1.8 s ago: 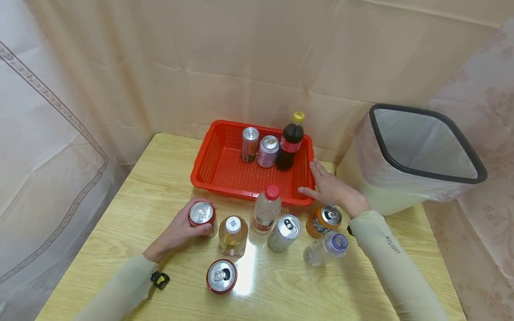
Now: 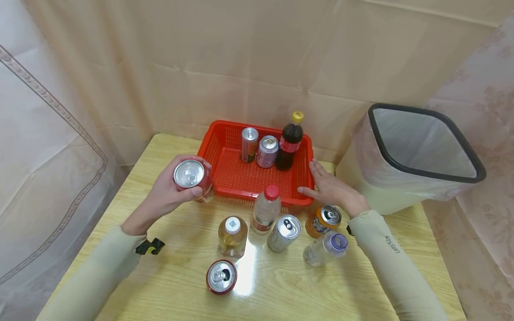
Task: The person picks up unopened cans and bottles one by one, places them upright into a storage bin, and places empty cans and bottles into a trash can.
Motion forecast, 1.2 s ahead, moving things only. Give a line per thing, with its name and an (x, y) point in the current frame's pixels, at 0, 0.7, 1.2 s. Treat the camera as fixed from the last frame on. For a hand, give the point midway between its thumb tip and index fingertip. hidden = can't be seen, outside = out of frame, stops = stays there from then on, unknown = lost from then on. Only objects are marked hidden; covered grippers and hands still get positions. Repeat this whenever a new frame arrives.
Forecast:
red cola can: (194, 179) (219, 150) (225, 143)
left hand: (204, 176) (228, 145) (233, 134)

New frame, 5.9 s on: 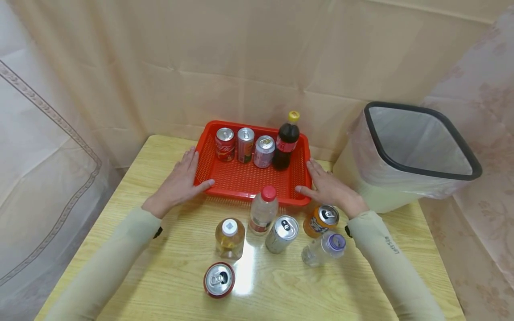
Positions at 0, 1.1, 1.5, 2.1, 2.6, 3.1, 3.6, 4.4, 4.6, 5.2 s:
water bottle with red cap: (263, 211) (263, 211) (263, 211) (263, 211) (265, 205) (278, 187) (297, 162) (291, 161) stops
right hand: (302, 174) (278, 182) (264, 199) (260, 208) (265, 201) (282, 178) (305, 147) (290, 152) (288, 150) (285, 152)

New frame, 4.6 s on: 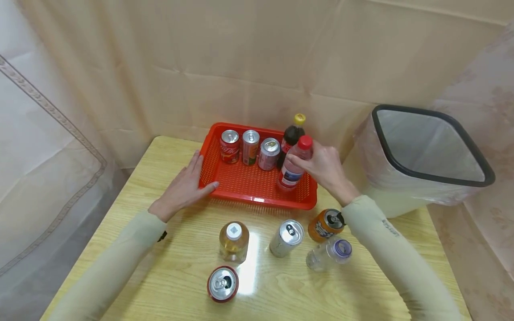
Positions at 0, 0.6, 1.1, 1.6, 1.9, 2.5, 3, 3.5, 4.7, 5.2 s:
left hand: (211, 169) (211, 169) (211, 168) (211, 167) (211, 167) (211, 166) (210, 166) (204, 165) (225, 199) (237, 225)
right hand: (294, 153) (290, 155) (290, 155) (301, 153) (309, 159) (313, 179) (309, 181) (309, 182) unknown

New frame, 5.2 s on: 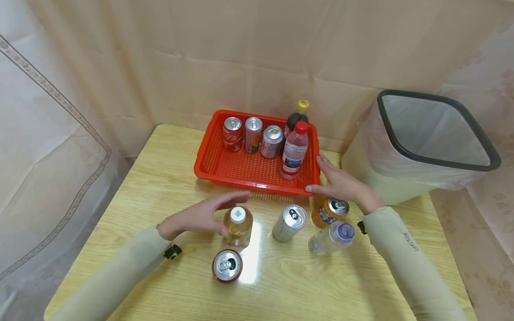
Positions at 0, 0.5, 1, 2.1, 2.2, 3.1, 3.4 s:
amber tea bottle with white cap: (238, 226) (238, 227) (237, 227) (237, 221) (237, 220) (245, 191) (248, 171)
left hand: (242, 212) (249, 224) (250, 226) (249, 219) (250, 217) (257, 188) (261, 168)

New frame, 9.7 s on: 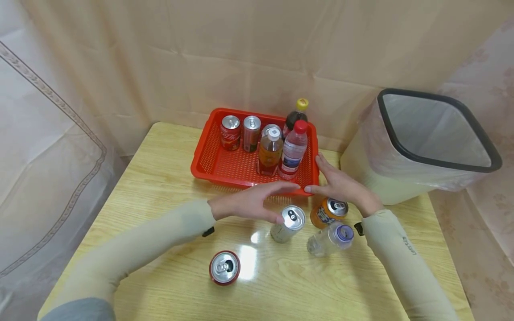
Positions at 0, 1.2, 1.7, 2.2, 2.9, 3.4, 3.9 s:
tall silver can: (288, 224) (287, 224) (286, 224) (285, 218) (280, 210) (266, 198) (252, 173)
left hand: (293, 204) (298, 228) (297, 227) (297, 221) (291, 215) (280, 202) (265, 174)

